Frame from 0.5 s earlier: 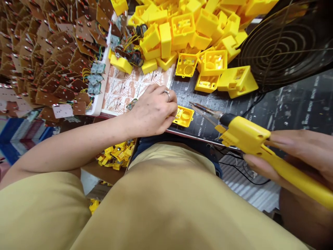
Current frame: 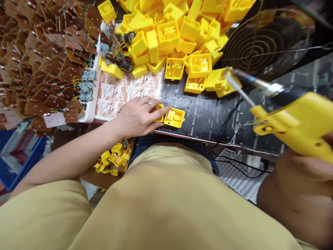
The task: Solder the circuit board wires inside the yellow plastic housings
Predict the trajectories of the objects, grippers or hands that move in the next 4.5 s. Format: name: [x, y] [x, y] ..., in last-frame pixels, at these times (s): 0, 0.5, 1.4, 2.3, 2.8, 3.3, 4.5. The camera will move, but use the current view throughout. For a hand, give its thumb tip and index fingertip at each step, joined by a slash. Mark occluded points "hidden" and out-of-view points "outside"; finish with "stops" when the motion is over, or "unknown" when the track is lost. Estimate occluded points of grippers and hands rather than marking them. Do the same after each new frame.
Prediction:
yellow soldering gun: hidden [293, 62] [215, 65] [202, 90] [183, 89] [222, 76] [217, 84]
yellow plastic housing: [175, 117] [163, 115] [139, 110] [138, 110] [141, 108] [168, 116] [157, 113]
yellow plastic housing: [174, 69] [174, 69] [162, 80] stops
yellow plastic housing: [195, 85] [195, 85] [178, 93] [163, 112] [166, 112] [185, 116] [185, 116]
yellow plastic housing: [217, 80] [217, 80] [192, 91] [181, 114] [178, 116] [210, 98] [194, 114]
left hand: [160, 124]/[168, 107] [138, 133]/[144, 126] [148, 108]/[163, 101] [143, 122]/[140, 99] [144, 116]/[147, 94] [175, 129]/[176, 101] [115, 111]/[130, 90]

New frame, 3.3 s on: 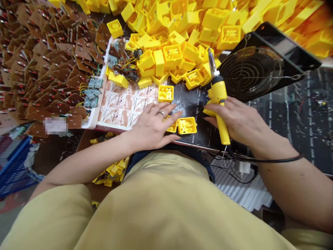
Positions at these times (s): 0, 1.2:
yellow soldering gun: [219, 92] [216, 99]
yellow plastic housing: [171, 125] [161, 122]
yellow plastic housing: [210, 110] [196, 124]
left hand: [178, 137]/[179, 112] [120, 118]/[136, 99]
right hand: [207, 117]/[204, 108] [194, 135]/[198, 116]

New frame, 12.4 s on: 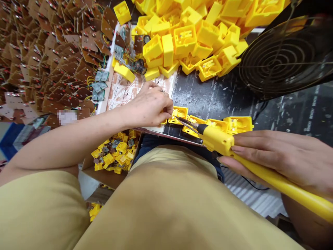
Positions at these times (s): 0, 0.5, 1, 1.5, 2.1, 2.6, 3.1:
yellow soldering gun: [217, 140] [263, 126] outside [228, 107] [243, 97] [279, 80] [260, 63]
yellow plastic housing: [194, 126] [194, 126] [194, 126] [188, 123] [181, 117] stops
yellow plastic housing: [216, 126] [216, 126] [216, 126] [206, 125] [199, 122] stops
yellow plastic housing: [239, 125] [239, 125] [239, 125] [229, 124] [217, 122] [223, 121] [223, 121]
yellow plastic housing: [164, 122] hidden hidden hidden [146, 107] stops
brown circuit board with wires: hidden hidden hidden hidden hidden [169, 12] [210, 104]
left hand: [167, 114]/[165, 118] [168, 112]/[165, 117] [171, 113]/[169, 112] [189, 135]/[187, 112] [142, 64]/[139, 59] outside/[173, 18] [187, 53]/[195, 88]

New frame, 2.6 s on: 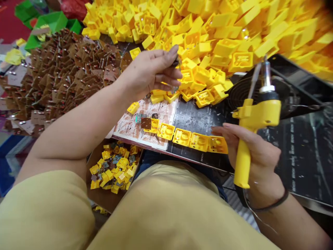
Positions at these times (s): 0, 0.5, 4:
yellow soldering gun: [259, 115] [241, 105] [233, 161]
brown circuit board with wires: [175, 64] [209, 129] [210, 128]
left hand: [175, 47]/[179, 68] [190, 92]/[196, 116] [174, 134]/[170, 137]
right hand: [218, 135]/[221, 127] [198, 142]/[218, 125] [236, 177]/[247, 176]

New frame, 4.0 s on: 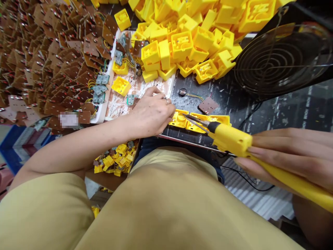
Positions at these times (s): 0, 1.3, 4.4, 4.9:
yellow soldering gun: [232, 140] [246, 113] hidden [257, 91]
brown circuit board with wires: [208, 106] [208, 106] [205, 98] [197, 126]
left hand: [168, 117]/[164, 120] [164, 108]/[167, 109] [194, 89]/[190, 94] [179, 128]/[180, 125]
right hand: [233, 157]/[245, 155] [223, 147]/[233, 117] unknown

